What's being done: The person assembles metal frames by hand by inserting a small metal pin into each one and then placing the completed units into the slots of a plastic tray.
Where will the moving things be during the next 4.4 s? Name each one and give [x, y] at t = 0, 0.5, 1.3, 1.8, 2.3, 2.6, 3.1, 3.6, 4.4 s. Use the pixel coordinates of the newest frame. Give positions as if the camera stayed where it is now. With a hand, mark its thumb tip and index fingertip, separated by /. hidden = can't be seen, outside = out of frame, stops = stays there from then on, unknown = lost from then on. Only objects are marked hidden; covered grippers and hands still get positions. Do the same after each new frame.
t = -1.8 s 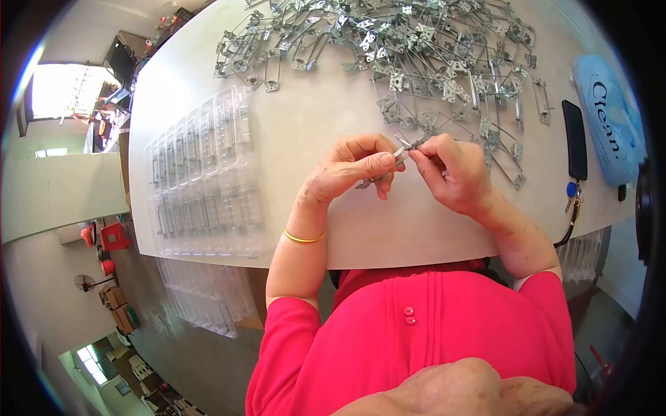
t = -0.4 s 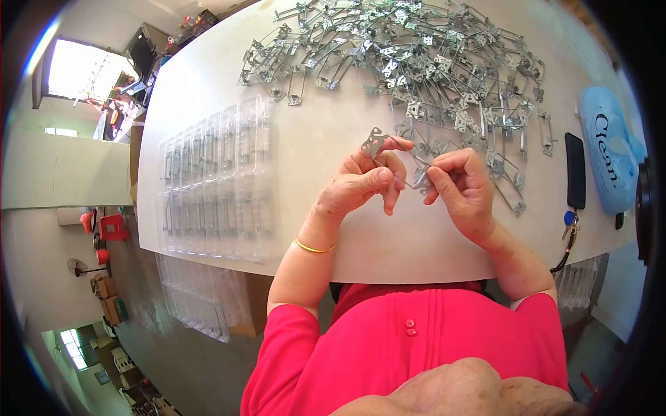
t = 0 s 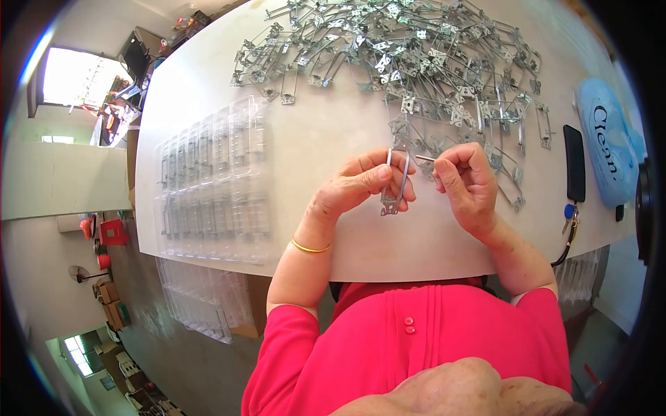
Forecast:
metal frame with end plates: [395, 179] [405, 190] [399, 178] [400, 181] [395, 180] [398, 179] [401, 188] [408, 204] [393, 182]
left hand: [386, 166]/[410, 166] [402, 187]/[417, 183] [403, 186]/[402, 172] [408, 192]/[406, 177] [404, 182]/[404, 171] [406, 186]/[407, 174] [403, 202]/[404, 186] [409, 215]/[409, 203] [392, 176]/[407, 179]
right hand: [440, 167]/[447, 164] [438, 168]/[445, 165] [428, 166]/[425, 170] [427, 170]/[422, 165] [429, 172]/[421, 140] [425, 173]/[414, 162] [430, 176]/[436, 174] [431, 168]/[439, 172] [439, 170]/[447, 165]

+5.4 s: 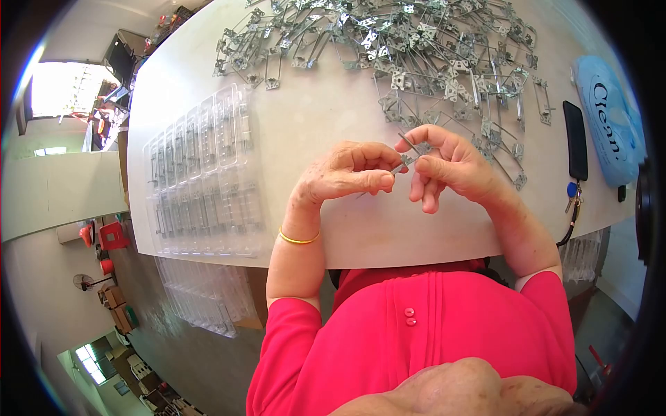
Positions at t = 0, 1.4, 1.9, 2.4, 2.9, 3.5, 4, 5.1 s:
metal frame with end plates: [389, 173] [396, 172] [381, 156] [399, 173] [410, 141] [412, 137] [404, 129] [347, 107]
small metal pin: [410, 145] [407, 151] [422, 130] [421, 134] [446, 115] [435, 117] [447, 120] [376, 215]
left hand: [394, 181]/[400, 169] [397, 177]/[405, 167] [376, 148]/[398, 153] [405, 171]/[407, 159] [377, 127]/[388, 127] [383, 138]/[384, 139] [382, 136]/[381, 134] [341, 102]/[342, 103]
right hand: [420, 156]/[402, 147] [416, 160]/[425, 163] [432, 142]/[431, 154] [433, 143]/[427, 139] [453, 127]/[448, 124] [457, 120]/[447, 111] [456, 126]/[446, 117] [385, 214]/[384, 211]

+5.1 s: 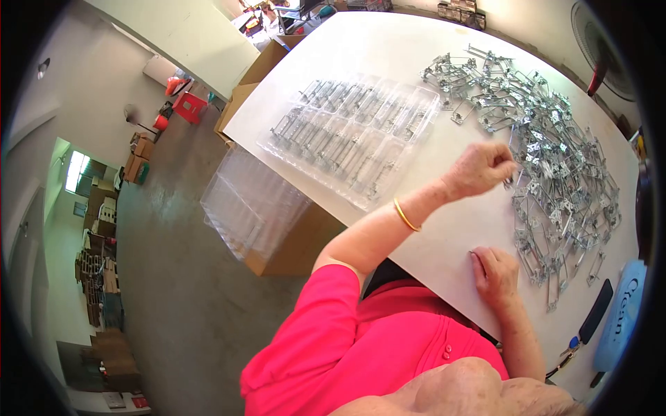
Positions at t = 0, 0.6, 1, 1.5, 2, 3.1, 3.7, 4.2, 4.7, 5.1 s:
metal frame with end plates: [511, 175] [364, 107] [365, 109] [371, 112] [372, 108] [380, 108] hidden hidden hidden hidden
metal frame with end plates: [523, 235] [523, 235] [523, 235] [523, 235] [523, 235] [523, 235] [523, 235] [523, 235] [522, 223] [516, 224]
left hand: [513, 168]/[511, 169] [367, 98]/[366, 103] [367, 101]/[363, 106] [374, 106]/[365, 108] [375, 105]/[365, 109] [376, 110]/[373, 110] [484, 125]/[481, 123] [524, 191]/[522, 184] [529, 203]/[523, 198] [523, 196]/[517, 198]
right hand: [478, 257]/[481, 254] [481, 256]/[483, 255] [480, 253]/[481, 251] [479, 252]/[481, 251] [479, 253]/[482, 250] [481, 255]/[484, 253] [482, 261]/[486, 259] [483, 264]/[489, 266] stops

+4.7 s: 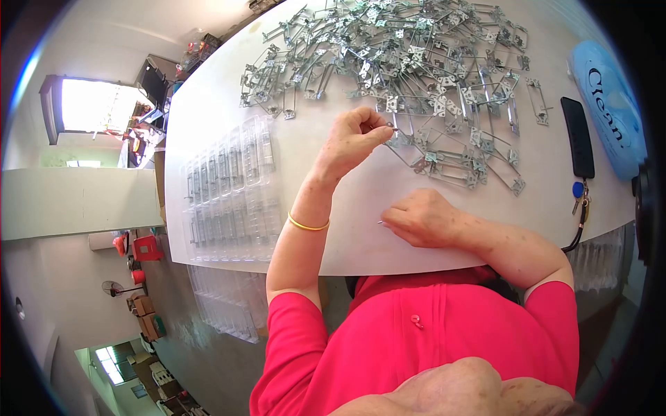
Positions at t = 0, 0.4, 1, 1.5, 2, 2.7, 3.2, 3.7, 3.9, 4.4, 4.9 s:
small metal pin: [382, 222] [381, 222] [393, 185] [388, 191] [378, 182] [377, 151] [384, 144] [386, 147] [385, 148] [387, 160] [401, 177]
metal frame with end plates: [408, 150] [400, 159] [387, 179] [384, 176] [381, 172] [366, 162] [369, 166] [375, 168] [378, 166] [382, 172] [389, 188]
left hand: [391, 131]/[384, 132] [377, 135]/[376, 140] [364, 156]/[367, 156] [353, 153]/[363, 147] [353, 158]/[379, 152] [345, 148]/[364, 150] [350, 151]/[372, 167] [363, 156]/[381, 164] [369, 161]/[383, 167] [384, 177]/[384, 181] [387, 194]/[387, 193]
right hand: [395, 225]/[401, 223] [392, 225]/[398, 222] [404, 189]/[400, 185] [393, 196]/[390, 192] [390, 182]/[386, 177] [388, 153]/[385, 147] [393, 152]/[388, 141] [395, 155]/[393, 145] [392, 157]/[393, 143] [392, 159]/[396, 162] [395, 156]/[399, 163]

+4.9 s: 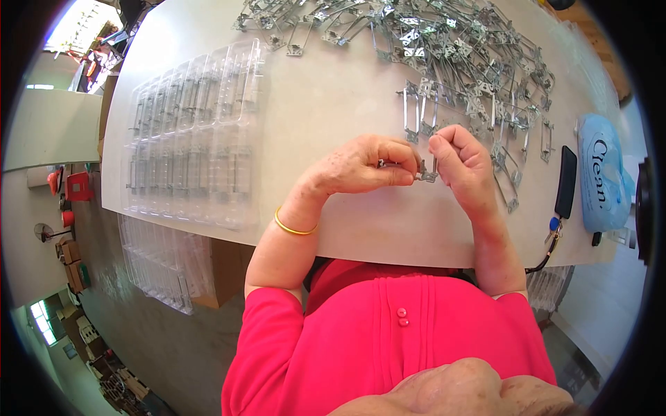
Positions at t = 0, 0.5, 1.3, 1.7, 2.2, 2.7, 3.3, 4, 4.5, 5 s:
small metal pin: [434, 164] [435, 134] [432, 132] [428, 134] [433, 166] [430, 139] [428, 140] [409, 193] [443, 172] hidden
metal frame with end plates: [404, 170] [395, 149] [397, 139] [399, 145] [399, 163] [394, 156] [396, 154] [394, 125] [401, 137] [411, 153]
left hand: [412, 177]/[409, 176] [400, 128]/[407, 140] [405, 152]/[400, 155] [406, 159]/[400, 158] [407, 175]/[403, 171] [404, 140]/[405, 149] [406, 142]/[403, 150] [381, 119]/[379, 99] [384, 122]/[400, 114] [399, 130]/[403, 147]
right hand: [435, 140]/[435, 148] [450, 140]/[453, 136] [445, 136]/[442, 148] [442, 135]/[426, 130] [431, 144]/[431, 145] [448, 144]/[452, 140] [437, 153]/[445, 152] [411, 167]/[397, 163] [446, 141]/[442, 143] [447, 153]/[446, 154]

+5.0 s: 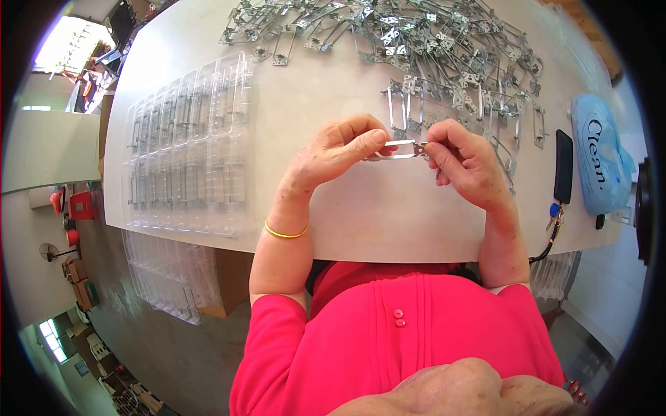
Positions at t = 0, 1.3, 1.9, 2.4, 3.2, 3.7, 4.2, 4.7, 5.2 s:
small metal pin: hidden [412, 127] [413, 133] [409, 139] [419, 131] [418, 126] [416, 136] [425, 166] [417, 133]
metal frame with end plates: [396, 150] [383, 145] [384, 146] [390, 155] [380, 146] [383, 149] [387, 152] [389, 167] [382, 155]
left hand: [381, 128]/[388, 145] [381, 122]/[382, 147] [390, 135]/[392, 149] [400, 164]/[394, 165] [378, 123]/[388, 144] [389, 139]/[391, 155] [402, 162]/[393, 167] [403, 178]/[392, 181] [387, 135]/[396, 151]
right hand: [433, 147]/[432, 148] [425, 136]/[425, 131] [419, 142]/[422, 136] [416, 144]/[413, 146] [435, 138]/[439, 133] [431, 136]/[431, 146] [430, 129]/[415, 138] [423, 144]/[424, 148] [434, 138]/[439, 133]

